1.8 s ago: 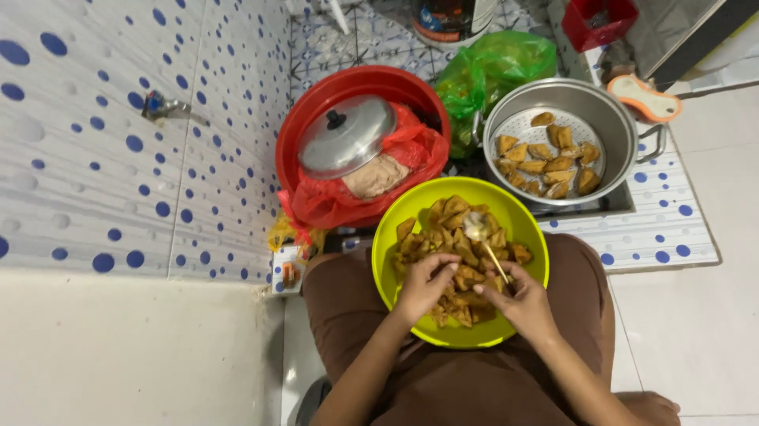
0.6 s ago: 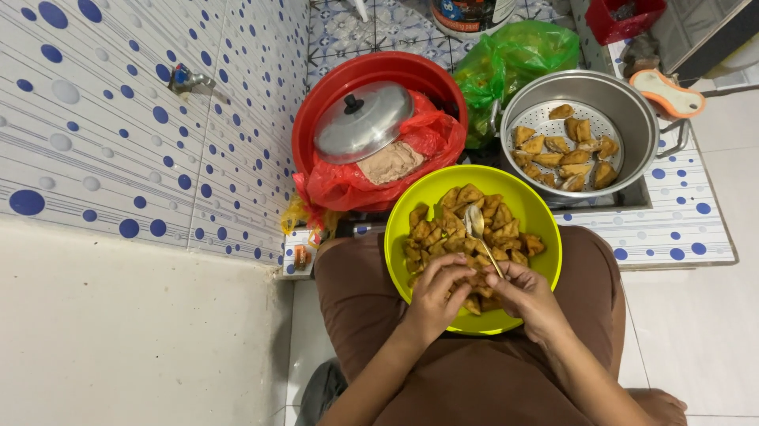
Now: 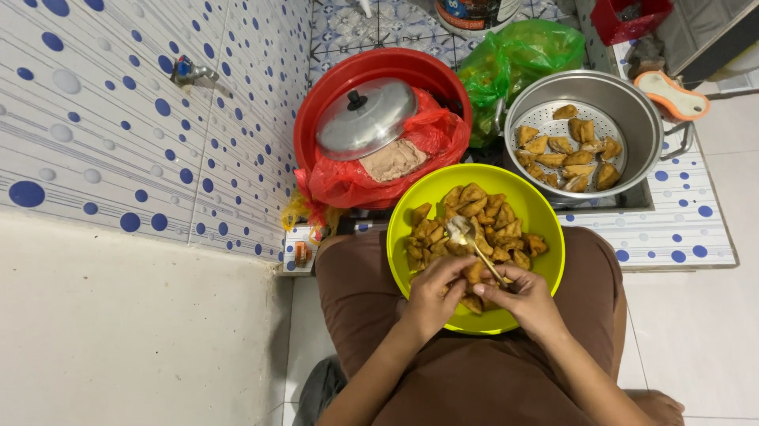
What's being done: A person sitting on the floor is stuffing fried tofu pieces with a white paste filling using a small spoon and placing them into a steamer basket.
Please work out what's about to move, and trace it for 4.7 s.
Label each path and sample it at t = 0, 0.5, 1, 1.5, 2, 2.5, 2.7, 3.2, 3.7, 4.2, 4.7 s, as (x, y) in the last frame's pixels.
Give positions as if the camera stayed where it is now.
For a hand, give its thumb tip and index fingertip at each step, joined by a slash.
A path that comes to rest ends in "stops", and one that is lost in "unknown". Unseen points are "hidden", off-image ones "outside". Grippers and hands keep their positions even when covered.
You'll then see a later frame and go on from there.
small metal spoon: (474, 246) (474, 244) (473, 243) (472, 243) (467, 243) (463, 244) (464, 245) (439, 232) (418, 151) (426, 157) (429, 160)
fried tofu piece: (474, 273) (471, 275) (470, 281) (469, 285) (461, 285) (460, 283) (458, 283) (442, 275) (417, 268) (416, 262) (414, 258)
left hand: (464, 276)/(472, 255) (477, 295)/(467, 260) (460, 280)/(466, 264) (460, 287)/(466, 274) (454, 284)/(461, 272) (452, 283)/(455, 274) (453, 282)/(454, 273) (432, 281)/(434, 274) (416, 270)/(414, 258) (413, 265)/(412, 255) (412, 263)/(410, 251)
right hand: (476, 291)/(481, 275) (472, 284)/(478, 280) (481, 287)/(477, 284) (482, 288)/(478, 286) (476, 289)/(474, 283) (471, 283)/(472, 276) (470, 284)/(472, 275) (458, 260)/(455, 253) (444, 151)/(440, 153) (454, 154)/(458, 159) (447, 157)/(453, 158)

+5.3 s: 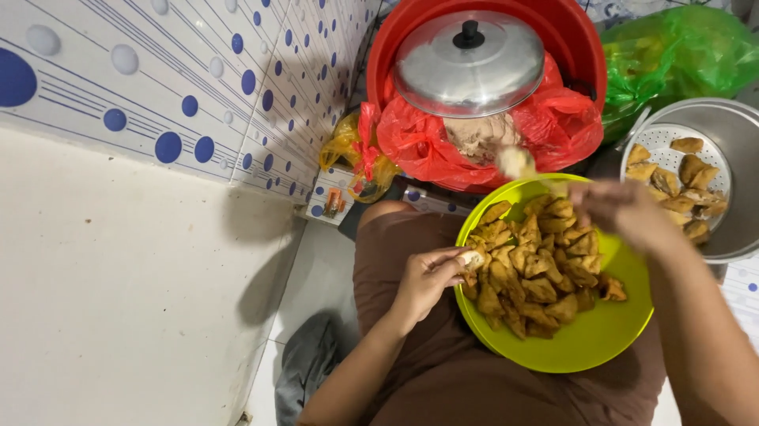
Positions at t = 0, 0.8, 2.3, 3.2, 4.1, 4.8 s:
small metal spoon: (536, 174) (512, 284) (524, 303) (524, 306) (560, 307) (575, 297)
fried tofu piece: (471, 260) (488, 272) (501, 282) (495, 284) (487, 274) (506, 312)
left hand: (460, 263)/(469, 251) (473, 272)/(483, 267) (492, 295)/(494, 267) (480, 282)/(489, 273) (469, 270)/(476, 270) (492, 301)/(504, 299)
right hand: (574, 201)/(564, 195) (539, 324)/(533, 303) (566, 346)/(555, 326) (557, 354)/(556, 331) (581, 358)/(581, 334) (598, 351)/(597, 323)

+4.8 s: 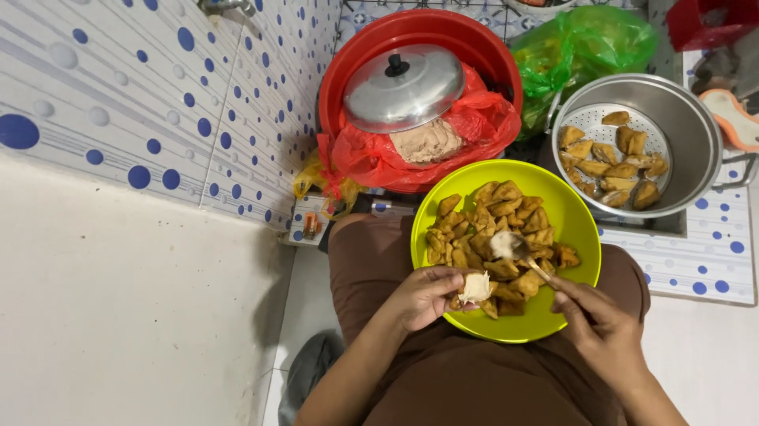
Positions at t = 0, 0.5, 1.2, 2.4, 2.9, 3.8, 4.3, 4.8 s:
small metal spoon: (527, 259) (488, 265) (638, 165) (610, 193) (499, 226) (505, 238) (517, 240) (502, 225)
fried tofu piece: (473, 289) (482, 303) (625, 197) (607, 127) stops
fried tofu piece: hidden hidden hidden hidden (482, 257) (489, 263) (500, 266) (487, 256)
left hand: (458, 280)/(471, 278) (475, 288)/(492, 283) (464, 269)/(475, 260) (473, 220)/(492, 203) (474, 269)/(488, 249) (489, 278)/(488, 251) (491, 273)/(501, 253) (480, 251)/(486, 241)
right hand: (557, 305)/(550, 278) (502, 321)/(504, 257) (620, 201)/(647, 167) (582, 232)/(589, 231) (490, 262)/(489, 258) (500, 269)/(495, 270) (510, 274)/(512, 270) (497, 259)/(499, 253)

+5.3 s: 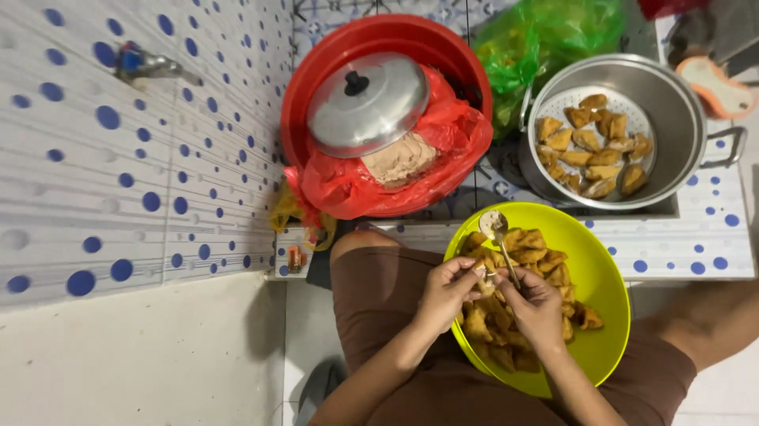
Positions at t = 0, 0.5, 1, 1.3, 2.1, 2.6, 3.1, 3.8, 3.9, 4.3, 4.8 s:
small metal spoon: (502, 244) (507, 248) (480, 224) (424, 152) (407, 158) (409, 162) (421, 159) (506, 284) (511, 279) (524, 278) (510, 288)
right hand: (500, 282)/(498, 272) (505, 290)/(511, 274) (506, 258)/(502, 247) (451, 166)/(438, 158) (433, 162)/(430, 156) (431, 162)/(428, 163) (453, 167)/(446, 160) (534, 319)/(526, 306) (537, 318)/(527, 303) (544, 319)/(535, 302) (529, 326)/(524, 305)

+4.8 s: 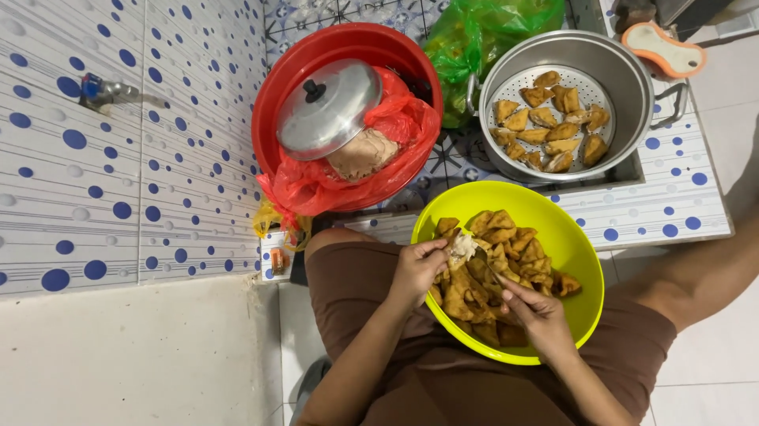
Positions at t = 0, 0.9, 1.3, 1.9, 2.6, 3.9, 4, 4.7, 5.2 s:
small metal spoon: (486, 265) (499, 278) (525, 264) (510, 282) (512, 279) (518, 270) (517, 271) (529, 265) (527, 269)
fried tofu piece: (458, 248) (465, 257) (465, 238) (483, 264) (487, 261) (492, 251) (490, 252) (475, 245) (491, 260)
left hand: (445, 254)/(448, 244) (443, 255)/(455, 251) (450, 246)/(452, 227) (465, 262)/(467, 241) (468, 263)/(473, 242) (469, 251)/(475, 239) (467, 250)/(473, 240) (455, 245)/(463, 230) (471, 264)/(479, 244)
right hand: (506, 299)/(501, 281) (545, 325)/(526, 294) (560, 311)/(554, 287) (550, 314)/(536, 300) (552, 308)/(538, 297) (547, 313)/(537, 289) (548, 313)/(538, 290) (566, 315)/(558, 289) (575, 313)/(556, 280)

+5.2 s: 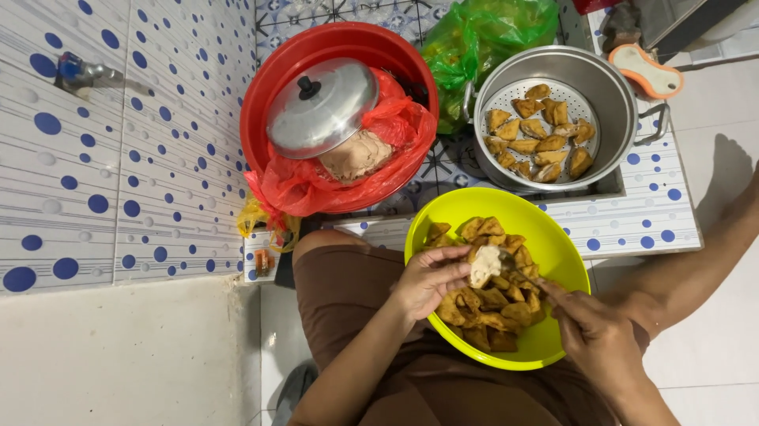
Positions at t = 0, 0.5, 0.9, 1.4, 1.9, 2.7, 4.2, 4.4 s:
small metal spoon: (517, 272) (509, 284) (518, 272) (511, 263) (518, 256) (534, 229) (611, 66) (606, 87)
fried tofu piece: (482, 264) (474, 262) (470, 255) (481, 254) (479, 263) (487, 282) (571, 105) (571, 105)
left hand: (462, 268)/(469, 249) (455, 261)/(458, 242) (452, 258)/(454, 240) (460, 260)/(466, 246) (459, 262)/(467, 248) (473, 277)/(485, 263) (474, 259)/(484, 254) (477, 265)/(484, 252)
right hand: (564, 314)/(546, 282) (556, 324)/(540, 301) (561, 313)/(552, 293) (540, 306)/(533, 284) (546, 303)/(541, 280) (532, 276)/(533, 252) (597, 99)/(603, 92) (593, 125)/(597, 124)

